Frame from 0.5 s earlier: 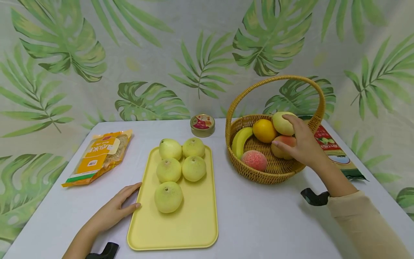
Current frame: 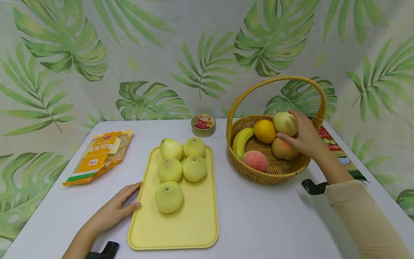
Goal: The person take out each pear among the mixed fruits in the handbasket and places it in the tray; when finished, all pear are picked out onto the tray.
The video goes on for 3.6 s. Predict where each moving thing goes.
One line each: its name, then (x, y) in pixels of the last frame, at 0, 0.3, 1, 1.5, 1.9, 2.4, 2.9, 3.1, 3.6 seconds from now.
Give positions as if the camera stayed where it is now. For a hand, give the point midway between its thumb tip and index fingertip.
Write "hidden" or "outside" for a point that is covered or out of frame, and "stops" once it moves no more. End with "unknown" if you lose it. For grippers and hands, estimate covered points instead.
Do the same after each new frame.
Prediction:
pale yellow-green pear: (286, 124) (286, 124) (285, 123) (283, 123) (284, 122) (280, 129) (232, 167) (213, 184) (200, 196)
right hand: (284, 122) (284, 121) (282, 119) (281, 122) (283, 122) (278, 128) (235, 166) (216, 181) (202, 193)

